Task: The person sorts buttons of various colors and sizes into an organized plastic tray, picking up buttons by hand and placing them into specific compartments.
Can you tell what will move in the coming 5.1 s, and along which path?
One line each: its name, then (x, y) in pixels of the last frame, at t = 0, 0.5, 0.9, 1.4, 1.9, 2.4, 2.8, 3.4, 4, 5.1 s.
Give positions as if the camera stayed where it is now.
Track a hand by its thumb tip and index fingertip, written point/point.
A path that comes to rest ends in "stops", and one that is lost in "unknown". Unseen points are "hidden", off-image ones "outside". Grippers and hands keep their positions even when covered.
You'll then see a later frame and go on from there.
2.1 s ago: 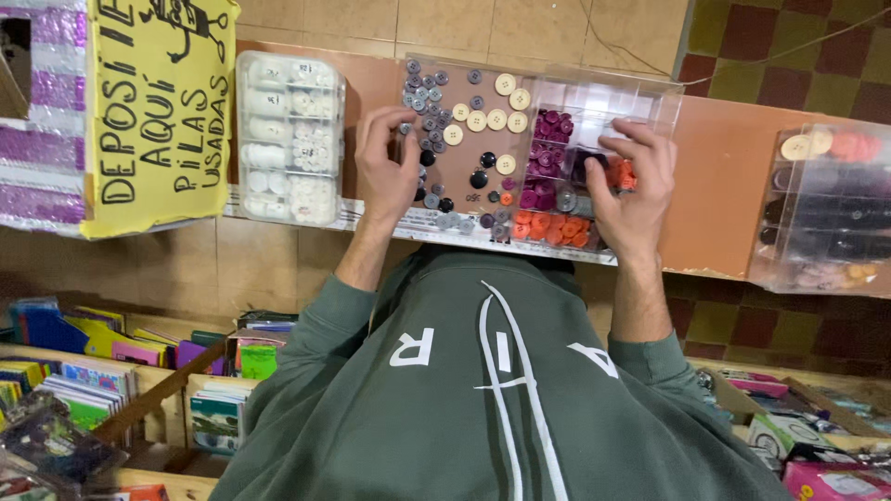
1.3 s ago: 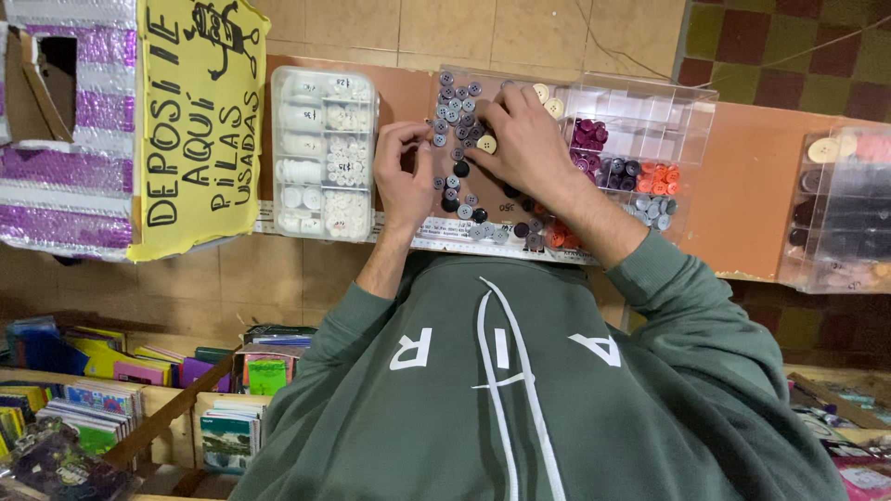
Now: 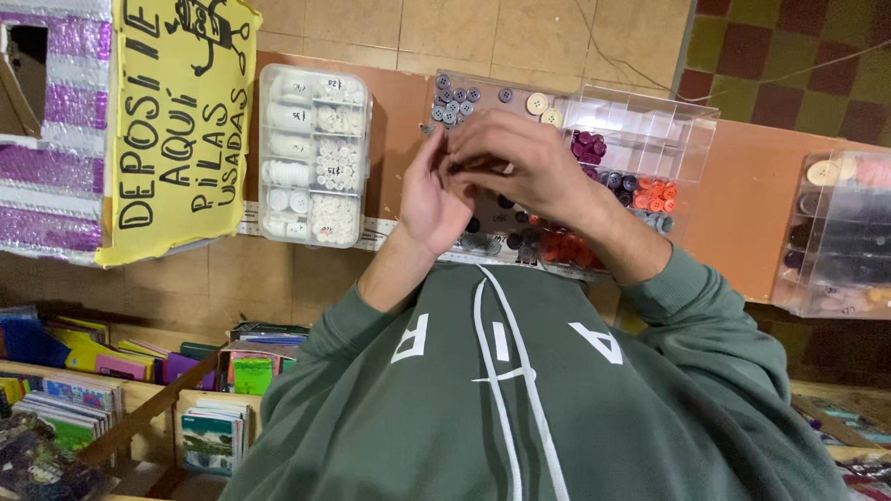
bunch of dark grey buttons: hidden (416, 167) (403, 163) (417, 155) (406, 159) (403, 159) (404, 160) (419, 159) (404, 165) (399, 161)
left hand: (439, 132)/(472, 128) (415, 145)/(420, 117) (395, 144)/(405, 115) (405, 129)/(422, 106) (388, 134)/(414, 125) (389, 138)/(414, 124) (387, 137)/(413, 124) (398, 135)/(421, 121) (389, 138)/(413, 125) (384, 138)/(401, 129)
right hand: (451, 179)/(451, 161) (475, 120)/(474, 103) (441, 106)/(464, 85) (441, 129)/(439, 126) (446, 104)/(455, 96) (444, 116)/(453, 99) (450, 133)/(455, 118) (427, 146)/(440, 124) (472, 101)/(465, 87) (446, 100)/(451, 81)

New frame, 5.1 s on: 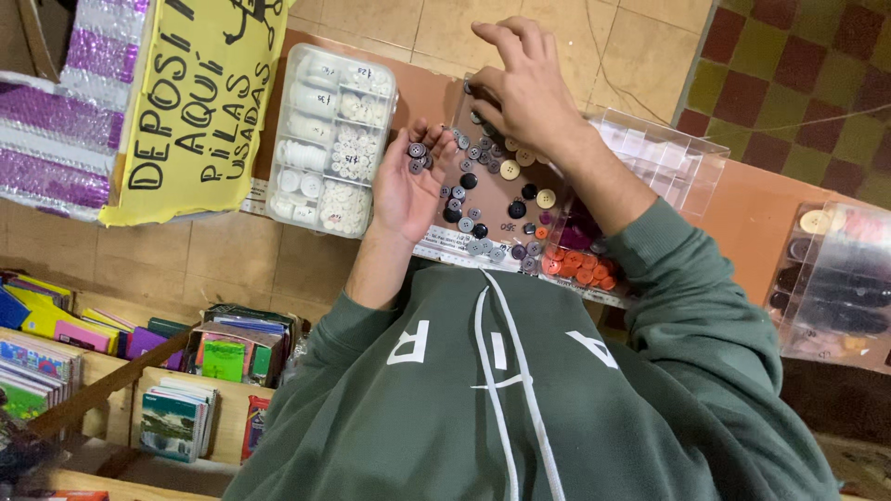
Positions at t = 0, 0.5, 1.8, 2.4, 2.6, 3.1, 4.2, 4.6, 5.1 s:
bunch of dark grey buttons: (419, 156) (416, 158) (420, 159) (420, 159) (433, 160) (421, 158) (432, 157) (423, 157) (438, 150)
left hand: (407, 130)/(426, 124) (405, 131)/(428, 121) (417, 137)/(431, 121) (400, 136)/(427, 120) (417, 130)/(441, 119) (396, 130)/(431, 122) (404, 126)/(440, 116) (403, 131)/(430, 122) (416, 123)/(450, 110)
right hand: (472, 102)/(480, 84) (471, 95)/(491, 88) (466, 152)/(470, 124) (465, 146)/(482, 125) (442, 162)/(445, 141) (479, 168)/(479, 135) (448, 160)/(456, 135) (473, 141)/(490, 119) (452, 147)/(463, 122)

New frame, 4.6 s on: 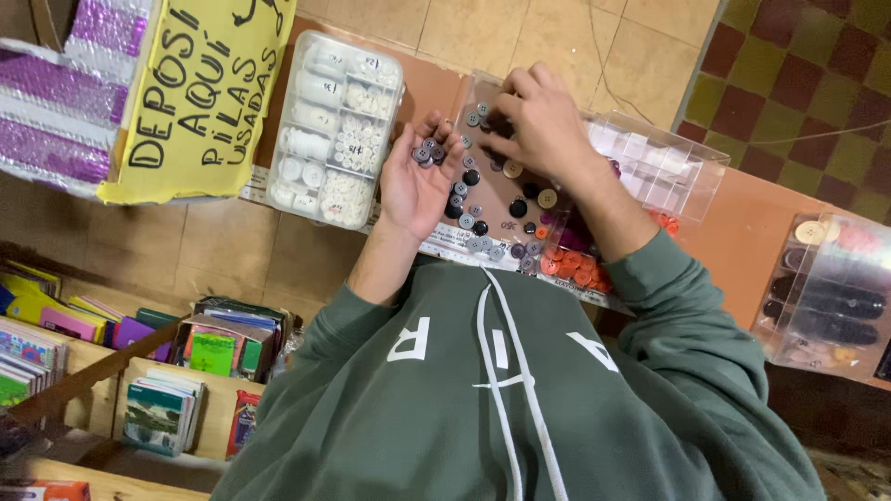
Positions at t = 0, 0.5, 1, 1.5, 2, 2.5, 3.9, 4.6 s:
bunch of dark grey buttons: (429, 152) (445, 145) (441, 165) (468, 182) (510, 186) (446, 152) (435, 160) (441, 128)
left hand: (410, 125)/(437, 117) (424, 116)/(459, 104) (437, 144)/(450, 132) (460, 163)/(472, 148) (499, 156)/(522, 149) (445, 127)/(469, 129) (432, 139)/(448, 129) (434, 106)/(454, 100)
right hand: (479, 138)/(497, 117) (460, 141)/(472, 117) (503, 111)/(509, 101) (519, 118)/(524, 103) (528, 180)/(540, 156) (532, 119)/(535, 104) (494, 150)/(498, 130) (490, 157)/(500, 144)

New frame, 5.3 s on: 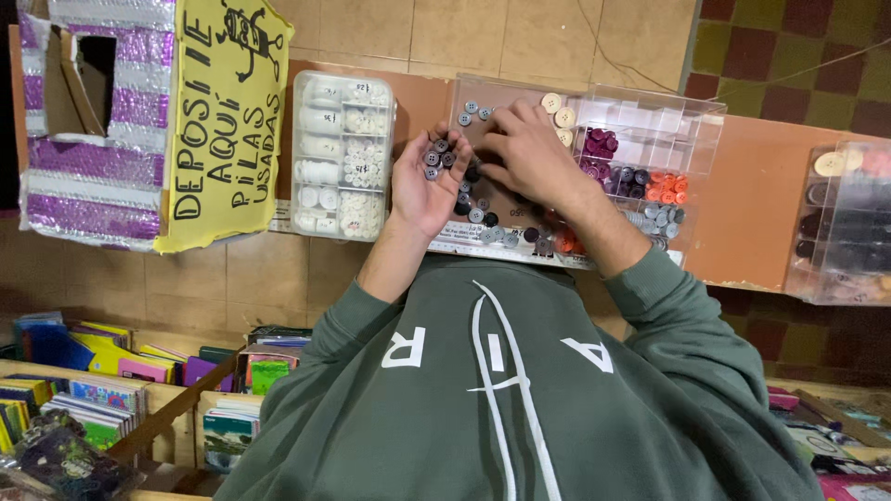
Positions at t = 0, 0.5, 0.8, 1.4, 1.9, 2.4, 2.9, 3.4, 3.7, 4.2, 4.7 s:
bunch of dark grey buttons: (439, 157) (432, 166) (440, 164) (451, 162) (444, 166) (457, 166) (444, 171) (448, 174) (450, 167) (453, 159) (430, 155)
left hand: (423, 133)/(443, 129) (421, 142)/(439, 137) (430, 140)/(448, 136) (440, 133)/(460, 127) (438, 144)/(452, 133) (451, 136)/(471, 124) (431, 141)/(451, 141) (442, 147)/(459, 131) (444, 142)/(457, 126) (447, 133)/(464, 115) (423, 129)/(441, 117)
right hand: (483, 169)/(488, 152) (500, 145)/(499, 125) (496, 150)/(502, 127) (473, 136)/(477, 124) (493, 120)/(516, 107) (470, 146)/(473, 142) (520, 125)/(526, 107) (521, 124)/(534, 117) (527, 121)/(539, 113) (469, 155)/(475, 144) (494, 169)/(495, 148)

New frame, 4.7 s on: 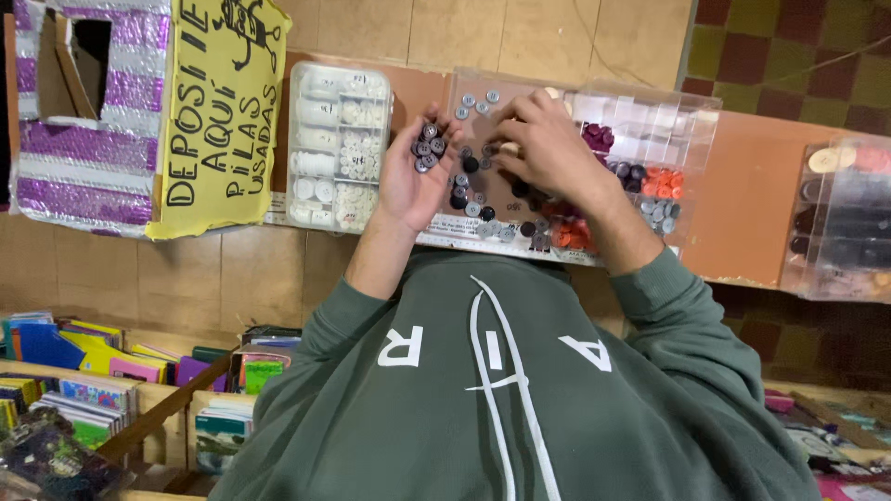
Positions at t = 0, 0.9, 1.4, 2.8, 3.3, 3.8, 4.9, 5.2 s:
bunch of dark grey buttons: (427, 147) (421, 142) (431, 141) (445, 163) (443, 166) (416, 161) (438, 154) (428, 144)
left hand: (421, 121)/(438, 110) (419, 113)/(437, 106) (428, 116)/(446, 108) (439, 137)/(462, 121) (433, 138)/(457, 130) (404, 129)/(420, 133) (423, 123)/(443, 122) (413, 115)/(441, 104)
right hand: (491, 162)/(492, 142) (489, 165)/(489, 159) (503, 168)/(499, 164) (495, 173)/(504, 158) (451, 173)/(462, 149) (454, 161)/(463, 128) (516, 139)/(520, 134) (485, 218)/(481, 203)

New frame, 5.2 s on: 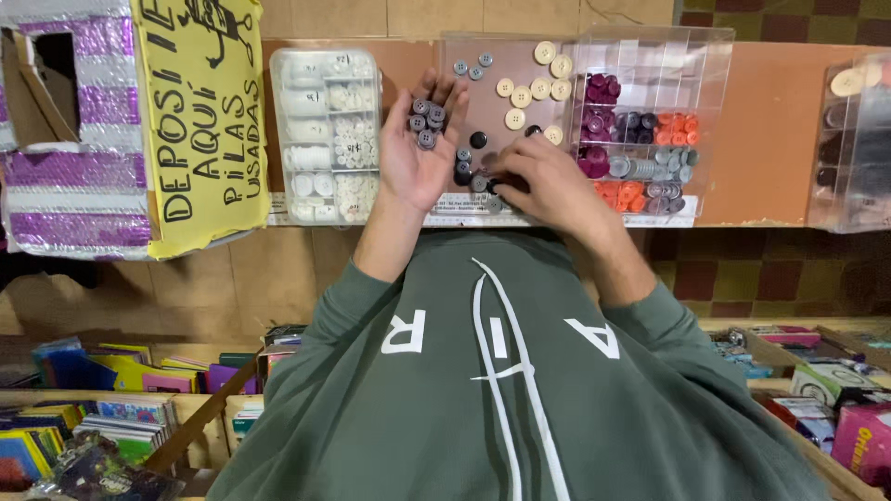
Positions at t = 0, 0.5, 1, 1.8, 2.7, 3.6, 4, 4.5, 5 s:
bunch of dark grey buttons: (426, 122) (426, 129) (417, 122) (423, 115) (398, 108) (430, 114) (559, 133) (612, 161) (664, 167)
left hand: (407, 93)/(435, 78) (408, 94)/(439, 87) (407, 89)/(430, 88) (412, 82)/(427, 77) (387, 74)/(395, 65) (417, 83)/(441, 63) (548, 113)/(585, 85) (596, 142)/(621, 111) (662, 135)/(688, 104)
right hand: (494, 193)/(489, 177) (480, 177)/(491, 169) (480, 129)/(494, 121) (522, 204)/(525, 190) (569, 144)/(592, 115) (511, 141)/(520, 126) (560, 152)/(577, 129) (654, 165)/(661, 152) (701, 163)/(709, 145)

